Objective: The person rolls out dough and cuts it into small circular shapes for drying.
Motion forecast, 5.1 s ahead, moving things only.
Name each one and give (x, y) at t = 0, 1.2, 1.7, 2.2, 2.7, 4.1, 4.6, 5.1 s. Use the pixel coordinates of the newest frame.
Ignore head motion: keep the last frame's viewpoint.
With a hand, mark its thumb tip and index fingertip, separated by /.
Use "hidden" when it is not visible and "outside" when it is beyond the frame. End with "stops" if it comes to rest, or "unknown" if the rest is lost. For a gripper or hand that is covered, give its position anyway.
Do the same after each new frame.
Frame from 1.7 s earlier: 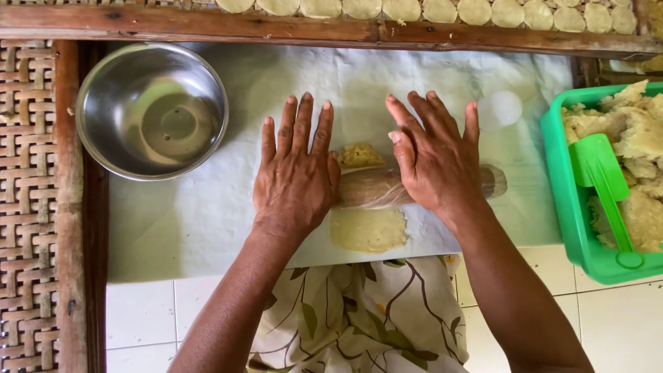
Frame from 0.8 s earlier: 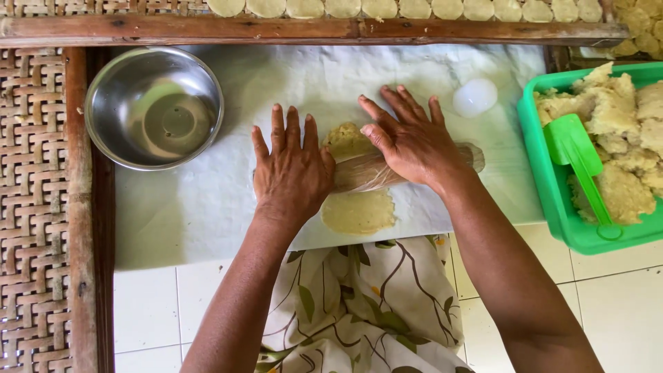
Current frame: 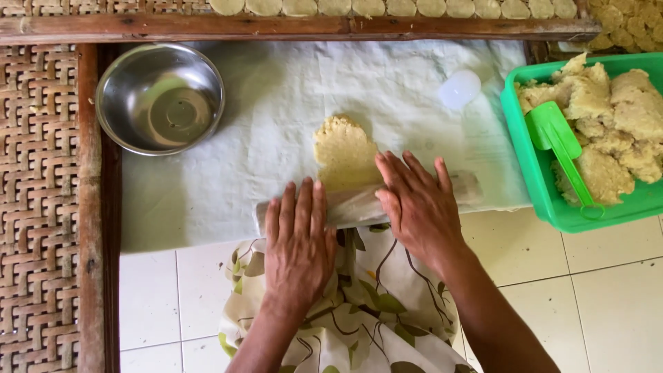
plastic-wrapped wooden rolling pin: (367, 204) (352, 146) (347, 167) (345, 183) (346, 143) (340, 196) (340, 158) (342, 164)
left hand: (331, 228)/(315, 183) (316, 117)/(295, 75) (309, 146)/(283, 117) (313, 186)/(295, 169) (299, 115)/(289, 128) (323, 217)/(298, 169) (300, 128)/(291, 76) (296, 143)/(285, 97)
right hand: (382, 192)/(383, 155) (355, 96)/(349, 65) (351, 124)/(343, 94) (380, 164)/(384, 154) (380, 106)/(384, 116) (366, 200)/(374, 163) (380, 115)/(370, 97) (375, 124)/(362, 97)

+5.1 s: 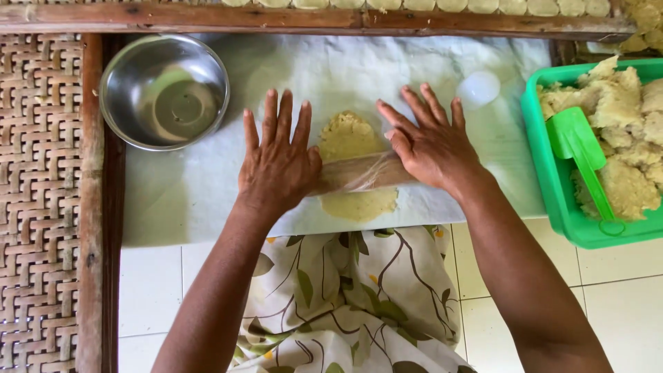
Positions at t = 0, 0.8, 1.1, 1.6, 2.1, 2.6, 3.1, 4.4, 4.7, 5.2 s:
plastic-wrapped wooden rolling pin: (358, 173) (364, 225) (365, 188) (361, 176) (361, 185) (360, 194) (359, 210) (356, 215) (358, 178) (357, 150)
left hand: (313, 151)/(303, 103) (323, 247)/(304, 196) (322, 153)/(306, 109) (318, 155)/(296, 119) (314, 174)/(293, 144) (313, 192)/(293, 157) (316, 226)/(295, 183) (339, 230)/(312, 176) (319, 148)/(306, 104) (295, 94)/(306, 43)
right hand: (395, 133)/(382, 104) (411, 216)/(414, 175) (413, 149)/(406, 120) (399, 139)/(387, 109) (401, 150)/(391, 117) (407, 164)/(397, 133) (409, 193)/(400, 154) (382, 222)/(387, 179) (393, 141)/(381, 121) (383, 95)/(379, 80)

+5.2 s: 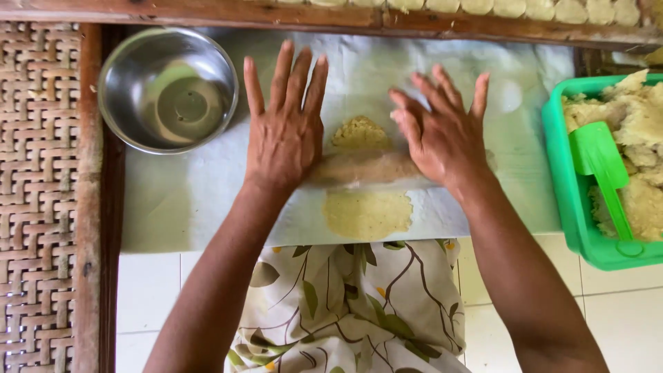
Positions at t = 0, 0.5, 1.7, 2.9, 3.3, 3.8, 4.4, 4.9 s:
plastic-wrapped wooden rolling pin: (371, 169) (375, 232) (375, 154) (376, 187) (376, 176) (373, 112) (376, 142) (377, 170)
left hand: (306, 107)/(322, 54) (345, 234)/(324, 204) (328, 142)/(306, 108) (332, 191)/(311, 147) (336, 165)/(318, 118) (332, 61)/(319, 5) (331, 118)/(323, 62) (340, 162)/(319, 123)
right hand: (402, 111)/(396, 94) (399, 252)/(398, 202) (415, 128)/(406, 91) (416, 181)/(420, 137) (403, 163)/(417, 122) (389, 45)/(391, 13) (404, 90)/(399, 47) (418, 139)/(411, 110)

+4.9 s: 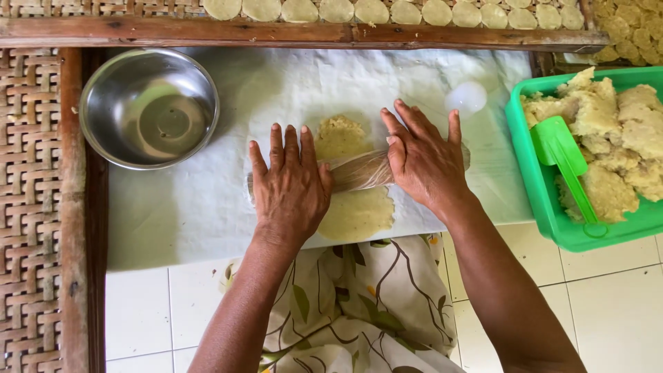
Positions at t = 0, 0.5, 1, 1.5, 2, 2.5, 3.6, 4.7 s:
plastic-wrapped wooden rolling pin: (359, 172) (361, 200) (364, 165) (355, 133) (353, 137) (352, 151) (346, 173) (353, 202)
left hand: (322, 165)/(300, 129) (331, 222)/(308, 174) (315, 176)/(322, 128) (326, 102)/(322, 54) (314, 112)/(297, 77) (313, 142)/(292, 107) (312, 173)/(293, 130) (308, 235)/(295, 193)
right hand: (397, 140)/(388, 112) (404, 185)/(404, 147) (392, 192)/(395, 145) (376, 156)/(375, 108) (376, 109)/(369, 89) (383, 132)/(373, 102) (367, 166)/(368, 126) (382, 224)/(380, 184)

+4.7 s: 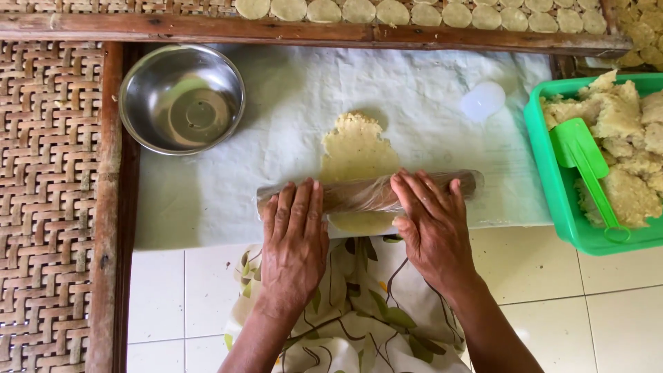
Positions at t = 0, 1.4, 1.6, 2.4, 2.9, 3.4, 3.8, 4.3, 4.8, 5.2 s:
plastic-wrapped wooden rolling pin: (369, 195) (355, 117) (355, 112) (353, 118) (363, 141) (367, 163) (374, 121) (366, 118) (365, 125) (359, 130)
left hand: (324, 226)/(313, 184) (331, 141)/(316, 95) (331, 133)/(320, 96) (335, 143)/(318, 99) (334, 165)/(329, 126) (329, 206)/(332, 168) (343, 94)/(348, 63) (337, 99)/(336, 97) (350, 70)/(362, 22) (332, 93)/(344, 40)
right hand: (396, 216)/(395, 178) (384, 126)/(368, 89) (377, 74)/(372, 70) (378, 82)/(368, 65) (394, 115)/(389, 95) (387, 176)/(403, 130) (390, 154)/(399, 107) (382, 146)/(385, 98) (390, 100)/(384, 77) (380, 108)/(375, 78)

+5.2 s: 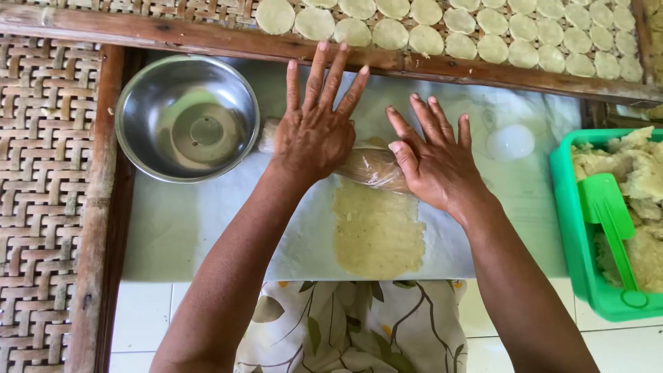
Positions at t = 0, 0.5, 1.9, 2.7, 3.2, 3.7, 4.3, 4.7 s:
plastic-wrapped wooden rolling pin: (371, 167) (373, 174) (369, 184) (380, 270) (382, 215) (384, 193) (377, 220) (374, 237)
left hand: (345, 124)/(364, 68) (347, 147)/(327, 109) (342, 167)/(327, 117) (343, 284)/(336, 236) (343, 189)/(331, 143) (328, 139)/(342, 76) (333, 205)/(318, 176) (332, 227)/(317, 193)
right hand: (397, 146)/(393, 110) (407, 157)/(396, 125) (386, 171)/(395, 126) (402, 291)/(414, 246) (419, 182)/(408, 153) (408, 140)/(407, 112) (420, 198)/(414, 169) (421, 220)/(412, 190)

